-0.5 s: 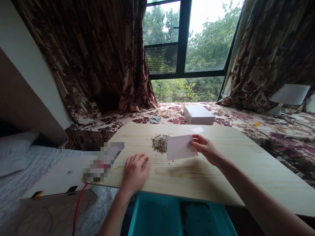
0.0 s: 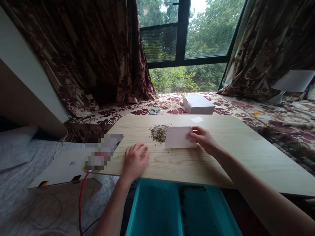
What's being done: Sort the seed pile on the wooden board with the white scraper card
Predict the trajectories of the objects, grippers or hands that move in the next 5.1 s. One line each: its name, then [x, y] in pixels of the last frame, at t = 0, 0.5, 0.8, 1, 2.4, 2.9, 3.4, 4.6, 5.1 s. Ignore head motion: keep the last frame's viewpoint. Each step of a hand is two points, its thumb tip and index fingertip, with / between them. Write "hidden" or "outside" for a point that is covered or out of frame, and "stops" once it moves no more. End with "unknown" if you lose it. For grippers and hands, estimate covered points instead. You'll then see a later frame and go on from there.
white plastic scraper card: [180, 138] [171, 141] [179, 158] [187, 172] [191, 138] [189, 139] [190, 139] [188, 139] [188, 141]
right hand: [188, 134]/[189, 131] [179, 135]/[178, 132] [185, 145]/[182, 141] [193, 156]/[190, 150] [200, 134]/[200, 131] [198, 134]/[199, 131] stops

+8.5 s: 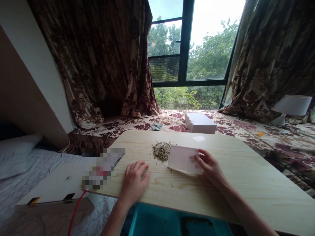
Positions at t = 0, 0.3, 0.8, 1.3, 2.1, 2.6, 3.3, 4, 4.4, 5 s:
white plastic scraper card: [185, 160] [187, 159] [188, 162] [185, 158] [170, 158] [160, 170] [194, 217] [211, 203] [190, 159] [187, 156]
left hand: [147, 170]/[150, 167] [147, 170]/[150, 167] [148, 171]/[149, 167] [148, 170]/[150, 167] [145, 167]/[148, 163] [143, 165]/[147, 164] [145, 165]/[149, 164] [147, 167]/[149, 165] stops
right hand: [195, 155]/[195, 151] [198, 153]/[198, 150] [197, 154]/[197, 151] [195, 153]/[194, 150] [177, 151]/[177, 149] [167, 157]/[165, 154] [194, 201]/[193, 199] [222, 190]/[220, 184] [199, 155]/[198, 152] [195, 151]/[198, 149]

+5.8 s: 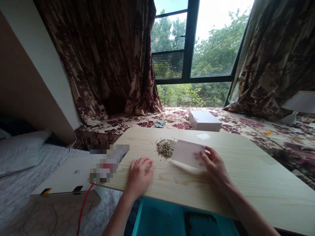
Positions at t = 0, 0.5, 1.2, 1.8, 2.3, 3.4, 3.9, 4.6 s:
white plastic scraper card: [189, 154] [195, 156] [185, 175] [193, 157] [190, 158] [182, 182] [190, 154] [189, 155]
right hand: [199, 150]/[200, 147] [204, 151]/[206, 147] [195, 167]/[193, 164] [203, 151]/[205, 149] [199, 153]/[201, 151] [195, 170]/[193, 166] [199, 150]/[201, 148] [198, 150]/[199, 148]

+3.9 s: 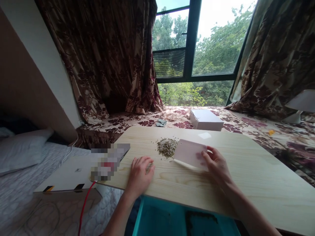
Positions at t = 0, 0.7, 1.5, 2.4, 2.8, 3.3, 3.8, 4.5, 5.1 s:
white plastic scraper card: [191, 154] [190, 155] [189, 155] [185, 155] [180, 151] [179, 152] [184, 171] [197, 151] [194, 154]
right hand: [200, 150]/[202, 148] [199, 150]/[200, 148] [199, 150]/[200, 148] [194, 148]/[195, 146] [189, 146]/[189, 145] [186, 145]/[186, 143] [190, 156]/[188, 154] [206, 148]/[207, 145] [203, 151]/[204, 148]

